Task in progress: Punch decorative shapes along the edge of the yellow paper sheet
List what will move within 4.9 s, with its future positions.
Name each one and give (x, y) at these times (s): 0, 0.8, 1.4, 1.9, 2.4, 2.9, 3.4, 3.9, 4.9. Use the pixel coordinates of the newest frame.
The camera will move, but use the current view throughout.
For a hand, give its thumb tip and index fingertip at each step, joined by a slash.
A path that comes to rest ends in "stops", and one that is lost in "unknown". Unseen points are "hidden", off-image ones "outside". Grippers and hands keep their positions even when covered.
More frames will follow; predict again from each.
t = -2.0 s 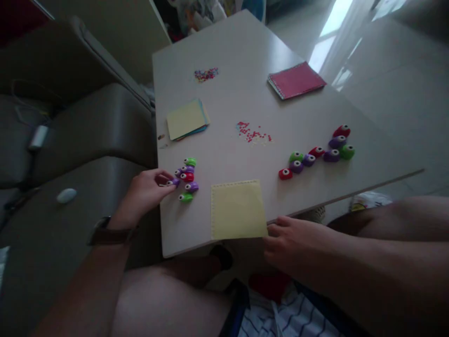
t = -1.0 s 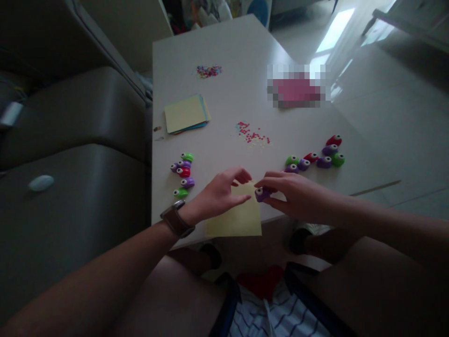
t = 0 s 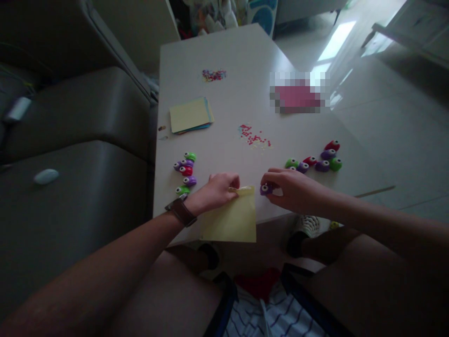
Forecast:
yellow paper sheet with punched edges: (229, 216) (232, 217) (235, 217) (237, 218) (233, 221) stops
purple craft punch: (267, 188) (264, 188) (263, 188) (262, 191) (258, 193) (255, 193) (255, 192) (258, 193) (264, 173)
left hand: (236, 195)/(237, 191) (238, 196)/(241, 193) (240, 195)/(242, 192) (241, 196)/(243, 189) (246, 205)/(244, 199) (245, 206)/(243, 202) (245, 207)/(255, 184) (245, 205)/(255, 193) (236, 211)/(246, 203)
right hand: (270, 194)/(265, 192) (265, 192)/(264, 189) (264, 192)/(264, 190) (263, 196)/(263, 194) (257, 194)/(257, 192) (256, 190)/(256, 194) (254, 190)/(258, 192) (256, 190)/(262, 189) (266, 175)/(262, 172)

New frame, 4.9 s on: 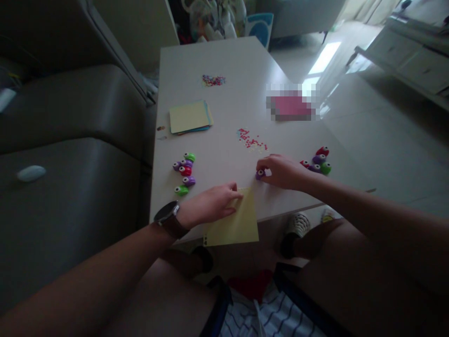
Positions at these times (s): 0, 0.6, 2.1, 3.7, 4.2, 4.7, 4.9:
purple craft punch: (261, 174) (257, 185) hidden (277, 169) stops
green craft punch: (182, 190) (182, 190) (182, 190) (187, 191) (245, 188) (257, 183) (259, 182)
left hand: (234, 211)/(243, 203) (235, 210)/(243, 204) (237, 209)/(243, 204) (189, 196)/(183, 195) (251, 196)/(244, 191) (231, 198)/(230, 185) (230, 198)/(229, 188)
right hand: (262, 177)/(259, 174) (261, 186)/(256, 189) (278, 179)/(277, 182) unknown

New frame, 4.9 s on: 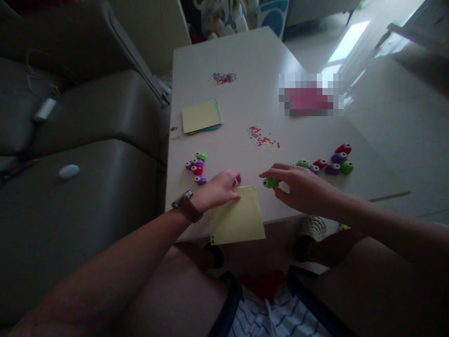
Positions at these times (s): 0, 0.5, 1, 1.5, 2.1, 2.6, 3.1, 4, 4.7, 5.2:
green craft punch: (271, 183) (270, 187) (268, 188) (264, 191) (260, 196) (260, 196) (259, 196) (262, 197) (274, 187) (286, 184)
left hand: (240, 198)/(240, 187) (242, 193)/(242, 192) (247, 193)/(248, 185) (246, 193)/(249, 184) (252, 205)/(247, 198) (248, 204)/(249, 201) (243, 206)/(252, 198) (244, 206)/(259, 201) (243, 208)/(256, 200) (242, 209)/(253, 204)
right hand: (277, 188)/(258, 180) (274, 191)/(268, 187) (270, 193)/(268, 188) (267, 196)/(263, 191) (261, 194)/(261, 194) (262, 194)/(261, 195) (261, 194)/(260, 195) (262, 194)/(261, 193) (272, 192)/(265, 186) (284, 188)/(277, 184)

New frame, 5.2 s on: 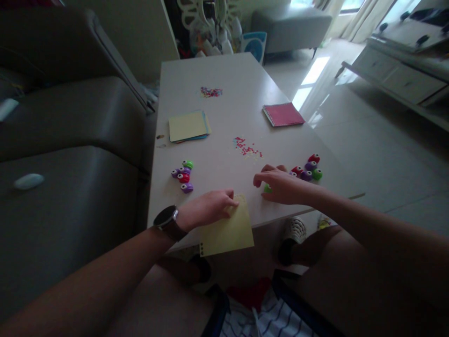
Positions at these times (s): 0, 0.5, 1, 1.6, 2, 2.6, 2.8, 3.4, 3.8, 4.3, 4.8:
yellow paper sheet with punched edges: (227, 227) (227, 227) (228, 223) (229, 219) (229, 219) (229, 219) (228, 222) (229, 224) (231, 219) stops
purple craft punch: (187, 187) (187, 187) (187, 187) (188, 188) (194, 181) (250, 193) (258, 187) (257, 191) stops
left hand: (229, 215)/(239, 210) (228, 215)/(237, 212) (228, 207)/(240, 199) (190, 189)/(189, 186) (195, 185)/(199, 182) (246, 198)/(244, 183) (235, 203)/(234, 188) (229, 203)/(228, 198) (233, 196)/(231, 197) (234, 197)/(233, 195) (235, 196)/(234, 193)
right hand: (267, 193)/(260, 190) (262, 188)/(251, 177) (268, 191)/(261, 190) (265, 213)/(259, 216) (262, 212)/(259, 215) (249, 201)/(243, 195) (258, 191)/(247, 186) (261, 196)/(253, 194) (256, 197)/(254, 193) stops

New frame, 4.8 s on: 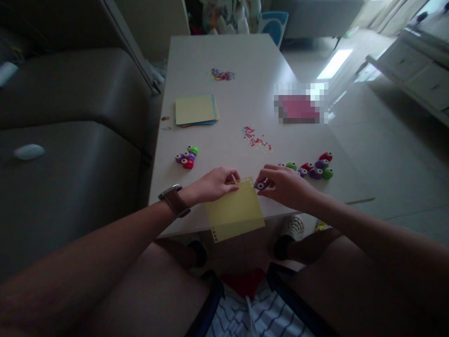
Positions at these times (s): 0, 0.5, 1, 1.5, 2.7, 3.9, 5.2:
purple craft punch: (261, 185) (257, 194) (256, 195) (256, 195) (260, 191) (278, 186) hidden
left hand: (239, 188)/(239, 185) (239, 188)/(241, 180) (241, 212)/(242, 204) (241, 211)/(245, 202) (238, 212)/(256, 186) (235, 206)/(248, 193) (237, 161)/(234, 140)
right hand: (259, 192)/(259, 186) (257, 197)/(252, 194) (256, 194)/(256, 196) (254, 194)/(255, 196) (260, 191)/(259, 187) (272, 188)/(261, 178) (267, 197)/(265, 198)

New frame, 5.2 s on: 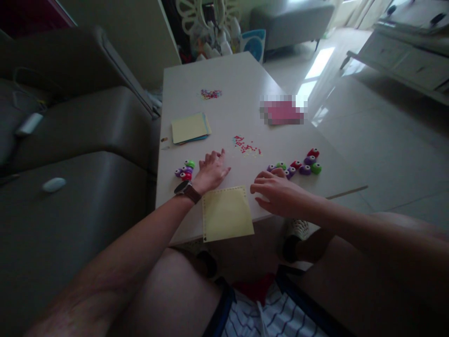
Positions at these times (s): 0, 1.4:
left hand: (229, 168)/(225, 150) (199, 153)/(200, 148)
right hand: (258, 198)/(257, 199) (238, 146)/(236, 146)

